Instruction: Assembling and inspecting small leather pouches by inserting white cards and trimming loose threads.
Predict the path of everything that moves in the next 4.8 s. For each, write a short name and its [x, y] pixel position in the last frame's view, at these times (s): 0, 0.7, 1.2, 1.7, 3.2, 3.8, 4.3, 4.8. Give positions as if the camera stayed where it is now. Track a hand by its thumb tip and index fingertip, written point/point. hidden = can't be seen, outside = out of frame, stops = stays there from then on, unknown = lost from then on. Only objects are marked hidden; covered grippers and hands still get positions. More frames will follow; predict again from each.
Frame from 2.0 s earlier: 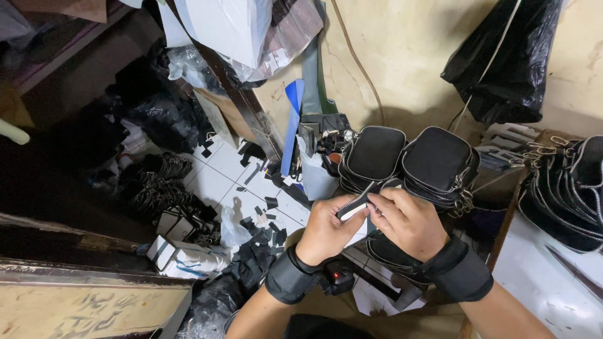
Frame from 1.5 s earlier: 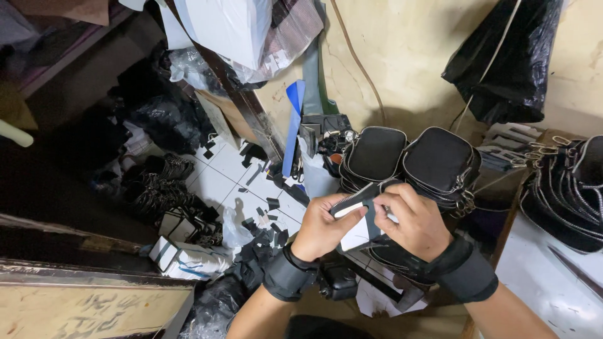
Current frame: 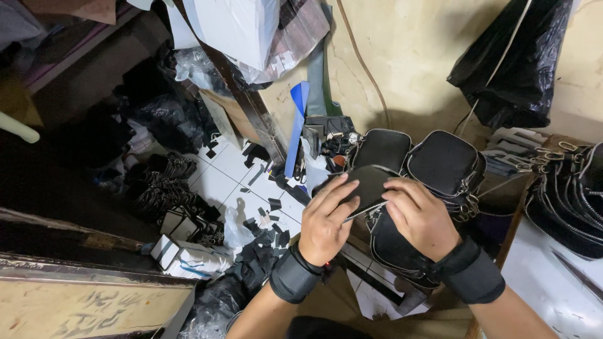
black leather zip pouch: [366, 190] [369, 182] outside outside outside stops
black leather zip pouch with white card: [394, 245] [394, 245] [394, 245] [394, 245] [422, 220] [419, 222] [388, 209] [377, 185]
left hand: [354, 202]/[360, 201] [338, 202]/[343, 178] [350, 211]/[349, 195] [344, 217]/[344, 203] [351, 218]/[348, 206] [366, 215]/[374, 200] [353, 195]/[362, 188] [396, 197]/[380, 174]
right hand: [389, 200]/[384, 196] [392, 199]/[387, 193] outside outside [417, 236]/[420, 236] [491, 185]/[487, 190] [427, 190]/[423, 173] [418, 183]/[429, 166]

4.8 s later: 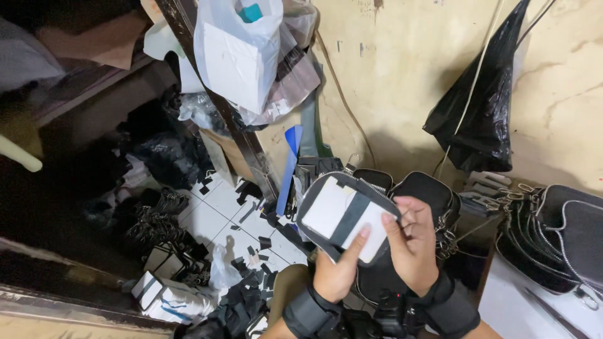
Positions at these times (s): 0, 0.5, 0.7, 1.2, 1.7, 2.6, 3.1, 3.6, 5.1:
black leather zip pouch with white card: [349, 219] [342, 222] [343, 217] [337, 214] [341, 220] [337, 224] [330, 223] stops
left hand: [366, 231]/[353, 210] [354, 249]/[347, 212] [361, 258]/[363, 234] [342, 239]/[345, 224] [343, 248]/[347, 235] [337, 251]/[341, 242] stops
right hand: [386, 219]/[396, 204] [379, 228]/[379, 212] [376, 228]/[377, 213] [383, 227]/[383, 226] [370, 232]/[373, 233] [369, 239]/[375, 244] [372, 243]/[375, 246] [362, 245]/[364, 243] [367, 240]/[365, 241]

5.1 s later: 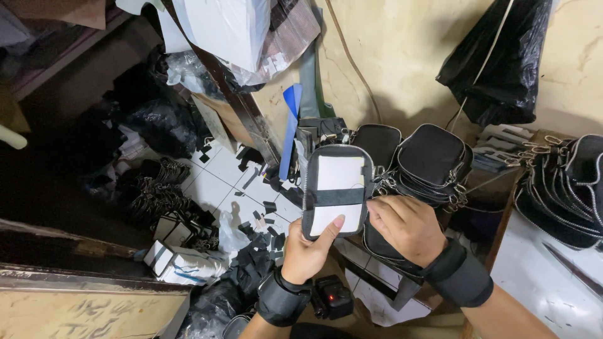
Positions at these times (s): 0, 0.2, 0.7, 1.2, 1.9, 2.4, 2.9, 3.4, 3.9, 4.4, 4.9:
black leather zip pouch with white card: [337, 193] [336, 192] [330, 192] [332, 192] [338, 194] [337, 195] [350, 185] [350, 192] [345, 191] [339, 187] [341, 187]
left hand: [341, 221]/[343, 210] [339, 217]/[341, 209] [335, 217]/[337, 206] [335, 217]/[338, 204] [340, 221]/[342, 208] [338, 220]/[340, 206] [342, 211]/[347, 207] [341, 221]/[345, 206] [335, 218]/[338, 201] [328, 213]/[329, 194] [329, 214]/[328, 192]
right hand: [375, 205]/[372, 206] [378, 205]/[377, 208] [370, 211]/[374, 202] [388, 207]/[389, 211] [392, 199]/[398, 206] [377, 205]/[375, 199] [354, 233]/[355, 224] [370, 212]/[371, 212] [370, 215]/[376, 202] [375, 212]/[380, 215] [370, 215]/[373, 197]

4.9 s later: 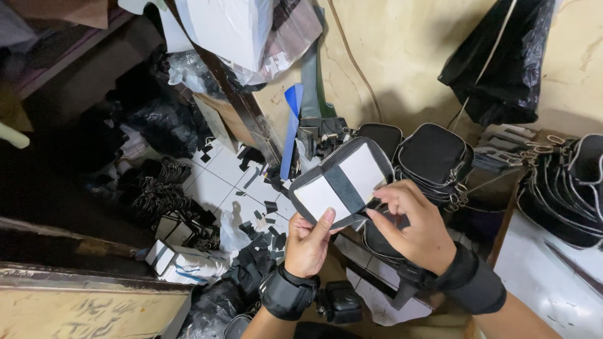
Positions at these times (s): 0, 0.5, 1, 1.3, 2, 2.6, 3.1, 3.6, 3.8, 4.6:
black leather zip pouch with white card: [342, 186] [337, 183] [340, 184] [341, 184] [344, 186] [346, 188] [337, 185] [345, 188] [349, 194] [356, 222]
left hand: [330, 212]/[329, 191] [325, 210]/[323, 215] [328, 211]/[325, 189] [329, 211]/[325, 188] [333, 215]/[330, 198] [331, 214]/[329, 195] [326, 209]/[326, 193] [334, 215]/[334, 197] [338, 221]/[339, 202] [345, 217]/[349, 206]
right hand: [371, 214]/[374, 196] [380, 207]/[385, 201] [379, 207]/[380, 209] [387, 202]/[387, 203] [372, 217]/[371, 208] [374, 217]/[368, 218] [383, 214]/[380, 220] [367, 216]/[370, 213] [376, 214]/[377, 213] [374, 207]/[371, 195]

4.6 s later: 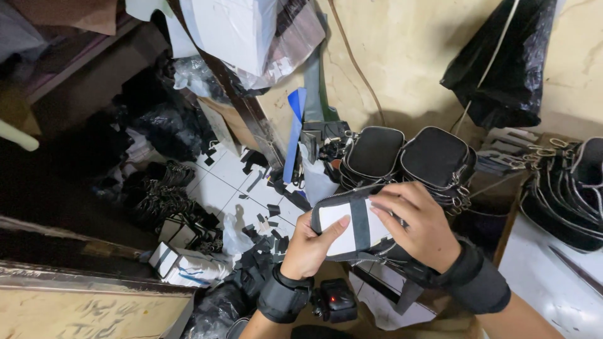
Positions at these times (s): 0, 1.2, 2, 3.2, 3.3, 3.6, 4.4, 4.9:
left hand: [347, 219]/[350, 208] [352, 231]/[355, 221] [352, 228]/[354, 219] [352, 228]/[355, 215] [353, 229]/[357, 219] [352, 226]/[354, 215] [354, 226]/[355, 214] [357, 228]/[361, 215]
right hand: [376, 209]/[372, 197] [380, 211]/[376, 202] [384, 211]/[382, 209] [374, 212]/[375, 201] [381, 209]/[378, 204] [386, 208]/[384, 201] [372, 216]/[372, 203] [375, 212]/[372, 212]

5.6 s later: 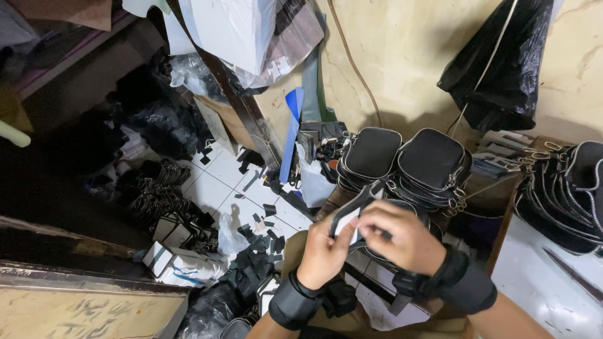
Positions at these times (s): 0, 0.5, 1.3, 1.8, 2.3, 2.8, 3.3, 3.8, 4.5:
black leather zip pouch with white card: [355, 217] [359, 225] [359, 215] [359, 222] [362, 228] [362, 231] [359, 210] [348, 188] [350, 188]
left hand: [356, 223]/[360, 221] [360, 227]/[365, 218] [351, 227]/[360, 211] [360, 228]/[365, 215] [362, 230]/[366, 226] [346, 227]/[350, 220] [343, 220]/[346, 213] [319, 208]/[333, 194] [307, 208]/[326, 194]
right hand: [363, 233]/[358, 230] [368, 214]/[369, 204] [375, 215]/[375, 217] [369, 215]/[370, 205] [375, 212]/[376, 214] [390, 203]/[394, 188] [386, 206]/[390, 196] [392, 196]/[393, 199] [400, 203]/[402, 207]

